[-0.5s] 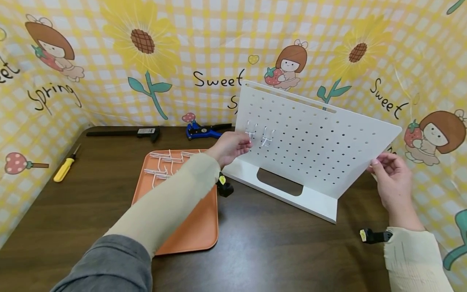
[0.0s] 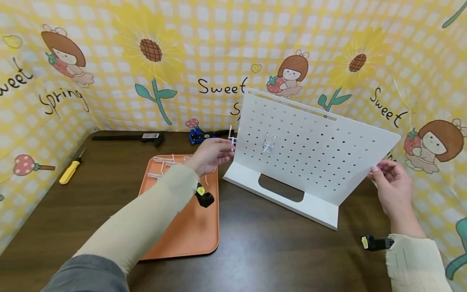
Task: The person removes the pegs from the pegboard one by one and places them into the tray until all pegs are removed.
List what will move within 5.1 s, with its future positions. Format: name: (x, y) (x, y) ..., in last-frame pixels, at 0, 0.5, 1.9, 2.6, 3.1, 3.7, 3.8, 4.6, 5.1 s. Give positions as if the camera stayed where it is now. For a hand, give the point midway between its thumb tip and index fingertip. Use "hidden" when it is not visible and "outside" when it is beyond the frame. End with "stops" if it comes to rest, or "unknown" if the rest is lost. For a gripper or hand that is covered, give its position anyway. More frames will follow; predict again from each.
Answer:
white wire peg hook: (232, 140) (203, 155) (199, 185) hidden hidden hidden hidden (196, 185) (196, 185)
white wire peg hook: (269, 144) (269, 144) (269, 144) (269, 144) (269, 145) (252, 144) (243, 142) (173, 172) (162, 191)
left hand: (225, 145) (194, 163) (191, 181) (238, 151) (260, 149) (244, 152) (236, 152) (169, 176) (152, 200)

